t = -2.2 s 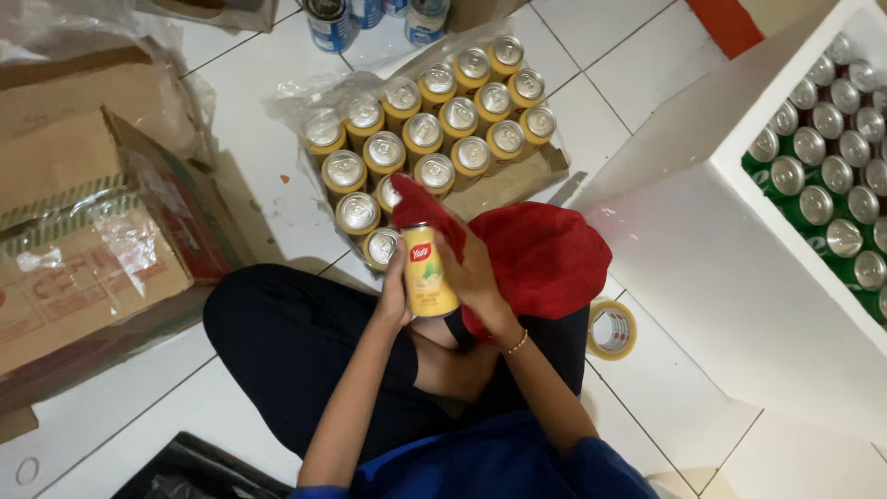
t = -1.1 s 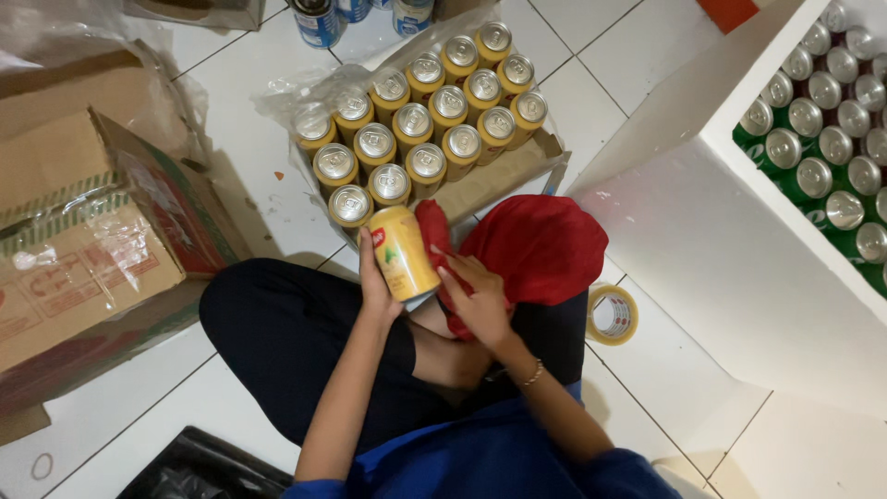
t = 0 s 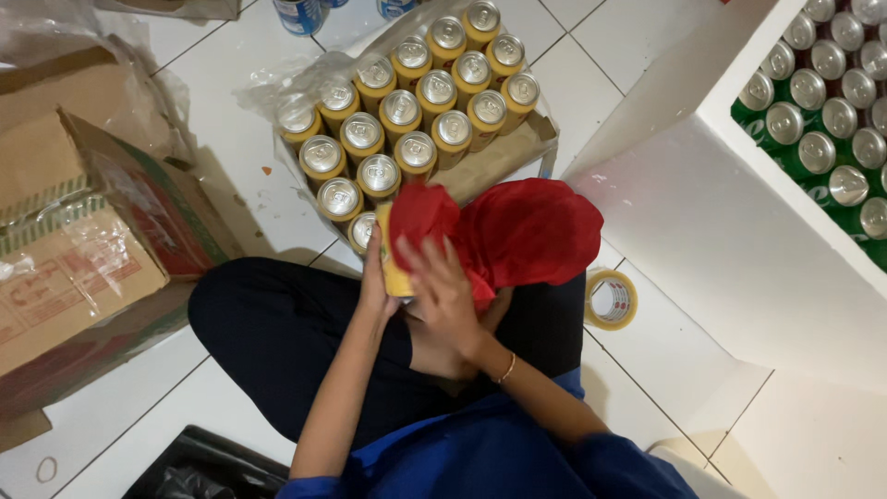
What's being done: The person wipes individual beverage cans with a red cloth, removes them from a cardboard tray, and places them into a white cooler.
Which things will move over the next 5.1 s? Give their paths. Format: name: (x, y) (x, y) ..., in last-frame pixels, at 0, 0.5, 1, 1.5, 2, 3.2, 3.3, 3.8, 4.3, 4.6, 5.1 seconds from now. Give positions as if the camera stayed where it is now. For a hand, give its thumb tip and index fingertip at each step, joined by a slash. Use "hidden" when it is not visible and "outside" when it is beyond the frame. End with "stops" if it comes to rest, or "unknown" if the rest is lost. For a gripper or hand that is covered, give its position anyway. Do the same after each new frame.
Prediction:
yellow beverage can: (394, 255) (408, 251) (415, 248) (408, 260) (408, 249) (395, 284) (394, 287) (406, 246) (392, 234) (392, 247) (394, 251)
red cloth: (499, 233) (514, 235) (511, 224) (512, 232) (509, 230) (474, 234) (475, 229) (514, 242) (503, 237) (483, 242) (504, 250)
left hand: (378, 233)/(405, 224) (375, 230)/(413, 225) (382, 225)/(425, 222) (379, 232)/(413, 226) (381, 232)/(413, 225) (379, 235)/(401, 225) (384, 234)/(405, 225) (388, 232)/(407, 223) (374, 235)/(406, 220) (377, 239)/(409, 229) (358, 233)/(396, 224)
right hand: (412, 284)/(406, 254) (438, 223)/(433, 200) (463, 266)/(478, 243) (427, 257)/(416, 227) (430, 231)/(423, 203) (401, 299)/(389, 279) (404, 283)/(392, 260) (439, 258)/(426, 245) (499, 250)/(499, 238) (395, 271)/(385, 259) (437, 288)/(427, 260)

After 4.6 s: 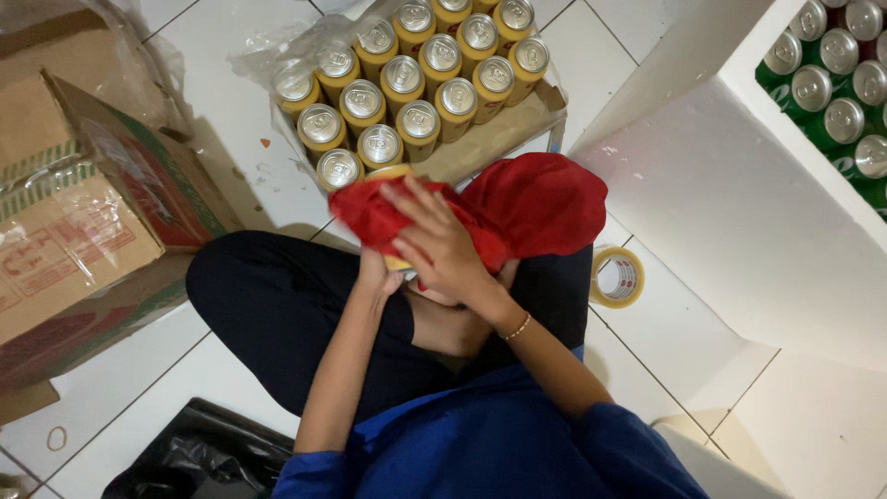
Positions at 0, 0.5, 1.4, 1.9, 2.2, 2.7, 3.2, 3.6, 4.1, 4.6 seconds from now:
yellow beverage can: (392, 222) (394, 226) (356, 201) (342, 195) (364, 205) (363, 204) (358, 207) (353, 210) (350, 206) (363, 210)
red cloth: (485, 215) (503, 220) (475, 211) (459, 210) (491, 213) (488, 212) (487, 209) (481, 208) (465, 209) (489, 212)
left hand: (376, 213)/(410, 203) (357, 207)/(396, 198) (362, 202)/(372, 187) (352, 203)/(372, 189) (364, 210)/(365, 183) (382, 217)/(359, 182) (367, 224)/(349, 181) (357, 231)/(344, 184) (342, 213)/(357, 184) (356, 219)/(360, 183)
right hand: (394, 245)/(384, 233) (437, 263)/(427, 235) (430, 236)/(411, 215) (423, 247)/(401, 230) (430, 236)/(423, 217) (433, 235)/(420, 220) (423, 245)/(411, 236) (422, 255)/(408, 245) (415, 252)/(415, 224) (422, 242)/(419, 224)

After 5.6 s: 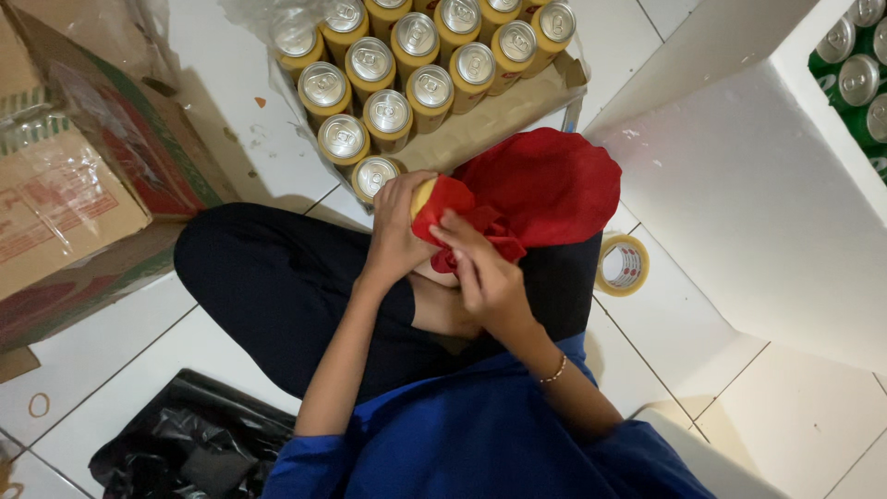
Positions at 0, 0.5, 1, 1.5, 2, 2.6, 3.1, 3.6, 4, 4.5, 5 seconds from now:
yellow beverage can: (421, 208) (433, 213) (436, 211) (469, 224) (488, 208) (489, 162) (449, 148) (426, 158) (418, 163) (425, 153) (425, 153)
red cloth: (521, 194) (532, 200) (531, 199) (492, 231) (492, 231) (451, 254) (458, 242) (464, 235) (469, 231) (547, 215) (661, 216)
left hand: (451, 245)/(436, 187) (448, 249)/(442, 188) (453, 249)/(441, 190) (477, 260)/(472, 203) (484, 257)/(455, 178) (474, 249)/(440, 197) (474, 251)/(442, 200) (473, 252)/(443, 201) (471, 254)/(441, 200) (470, 234)/(466, 204) (455, 231)/(465, 221)
right hand: (458, 256)/(441, 237) (456, 237)/(469, 198) (454, 244)/(471, 201) (464, 261)/(483, 201) (496, 216)/(516, 191) (497, 177)/(525, 136) (449, 180)/(467, 117) (428, 196)/(423, 136) (419, 200)/(402, 138) (582, 146)/(590, 95) outside

